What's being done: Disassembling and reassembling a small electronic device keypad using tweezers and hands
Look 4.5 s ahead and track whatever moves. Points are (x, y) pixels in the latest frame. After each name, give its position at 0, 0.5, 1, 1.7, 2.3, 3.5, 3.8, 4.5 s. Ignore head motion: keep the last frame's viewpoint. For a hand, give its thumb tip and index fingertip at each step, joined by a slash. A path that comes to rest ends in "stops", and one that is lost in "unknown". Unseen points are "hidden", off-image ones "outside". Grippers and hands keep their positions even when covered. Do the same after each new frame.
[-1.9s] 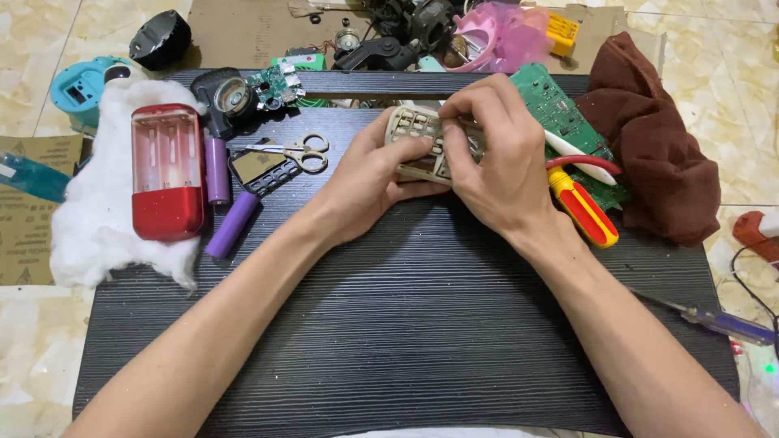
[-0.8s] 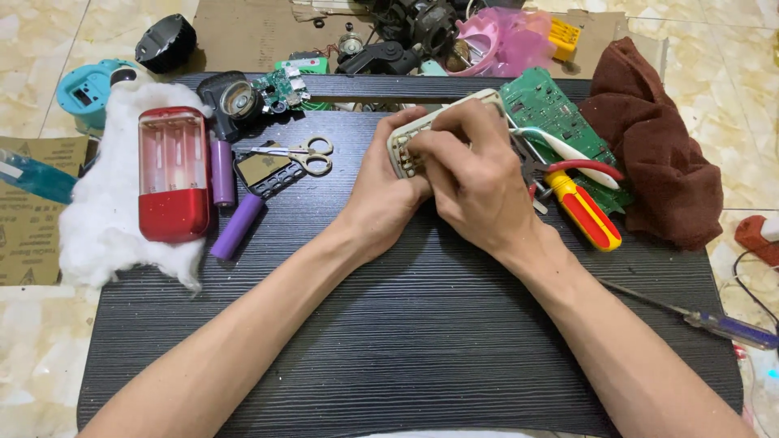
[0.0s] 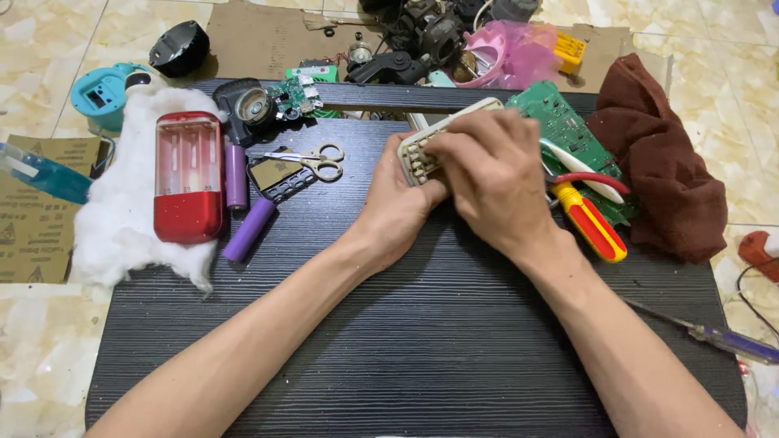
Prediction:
beige plastic keypad housing: (443, 136) (440, 139) (441, 133) (442, 133) (441, 132) (433, 143) (399, 129) (413, 177)
metal tweezers: hidden hidden hidden hidden hidden hidden (484, 160) (485, 128)
left hand: (442, 194)/(427, 141) (445, 192)/(430, 146) (445, 190)/(427, 145) (443, 190)/(424, 143) (452, 181)/(425, 141) (433, 185)/(399, 145) (375, 138)/(350, 83) (407, 142)/(405, 148)
right hand: (436, 145)/(434, 142) (433, 147)/(427, 142) (428, 148)/(429, 142) (433, 145)/(432, 141) (425, 146)/(427, 145) (484, 143)/(476, 138) (458, 209)/(451, 201) (482, 141)/(498, 144)

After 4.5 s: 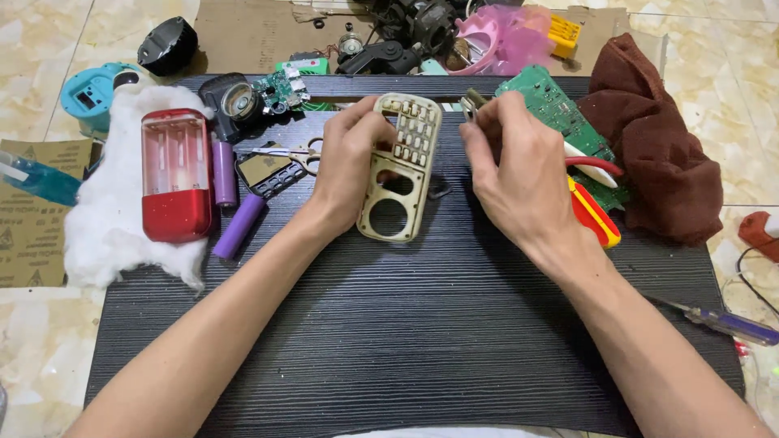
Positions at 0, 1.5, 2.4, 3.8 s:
metal tweezers: (471, 113) (486, 145) stops
left hand: (392, 130)/(389, 137) (406, 123)/(398, 96) (434, 162)/(411, 96) (439, 170)/(422, 91)
right hand: (468, 127)/(484, 130) (459, 126)/(458, 120) (442, 134)/(450, 133) (444, 130)/(454, 133)

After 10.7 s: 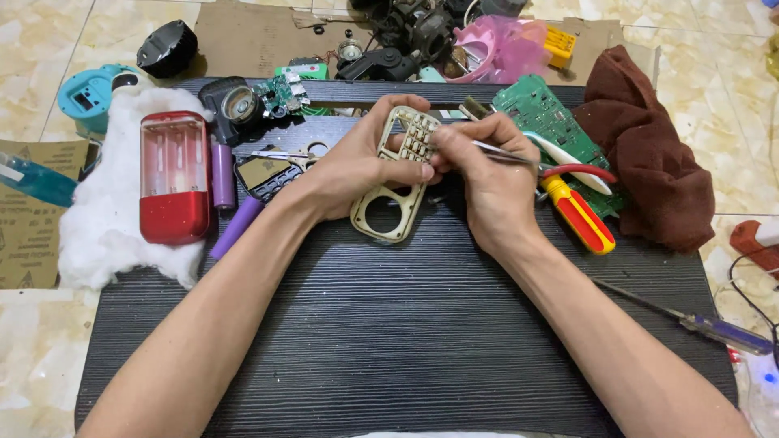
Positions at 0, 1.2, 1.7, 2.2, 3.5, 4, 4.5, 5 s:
metal tweezers: (487, 147) (469, 151) (470, 151) (470, 150) (465, 153) (464, 151) (469, 141) (466, 147)
left hand: (428, 177)/(427, 110) (430, 197)/(445, 121) (432, 200)/(439, 130) (433, 206)/(442, 137) (425, 192)/(437, 126) stops
right hand: (438, 132)/(451, 134) (417, 137)/(429, 131) (419, 140)/(432, 137) (423, 138)/(436, 138) (422, 136)/(434, 138) (415, 133)/(428, 138) (413, 130)/(427, 136) (408, 136)/(424, 141)

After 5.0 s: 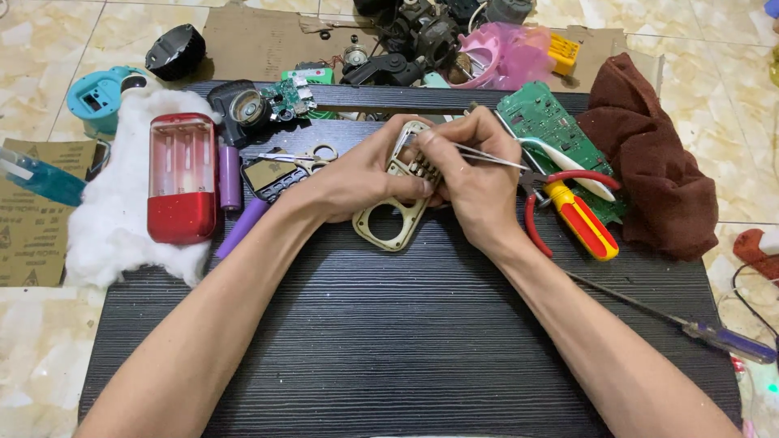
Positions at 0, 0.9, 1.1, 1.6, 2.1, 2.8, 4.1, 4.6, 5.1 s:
left hand: (431, 191)/(440, 126) (437, 194)/(443, 128) (439, 201)/(447, 132) (438, 197)/(442, 132) (437, 195)/(445, 130) (443, 203)/(450, 133) (442, 199)/(449, 131) (440, 197)/(447, 131) (442, 203)/(449, 133)
right hand: (414, 139)/(430, 144) (420, 135)/(435, 141) (430, 127)/(444, 135) (431, 128)/(445, 139) (427, 126)/(444, 137) (435, 125)/(451, 136) (421, 125)/(437, 139) (427, 125)/(443, 139) (434, 125)/(449, 138)

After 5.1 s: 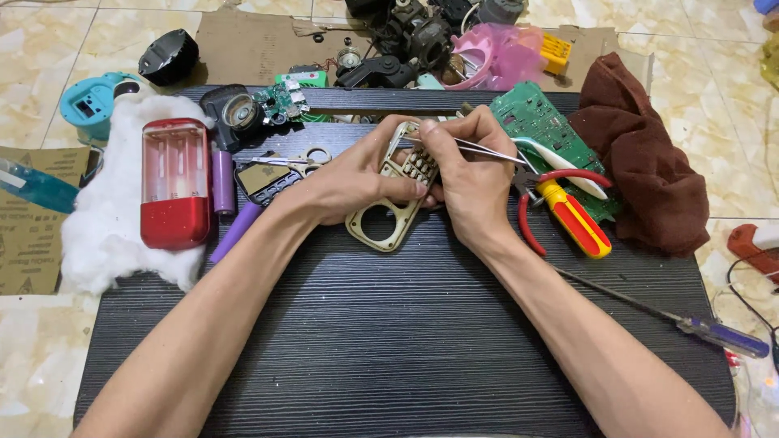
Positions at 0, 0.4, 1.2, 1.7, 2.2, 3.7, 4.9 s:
beige plastic keypad housing: (394, 181) (395, 184) (395, 181) (396, 184) (383, 201) stops
metal tweezers: (467, 145) (467, 148) (469, 142) (475, 145) (469, 151) (465, 157) (463, 160)
left hand: (434, 203)/(440, 133) (433, 204)/(441, 134) (437, 205)/(442, 133) (436, 203)/(442, 137) (439, 193)/(439, 154) (425, 192)/(421, 151) (425, 189)/(420, 149)
right hand: (425, 126)/(440, 138) (429, 128)/(443, 142) (416, 122)/(432, 137) (438, 121)/(451, 136) (428, 137)/(447, 139) (418, 140)/(434, 148) (416, 141)/(432, 145)

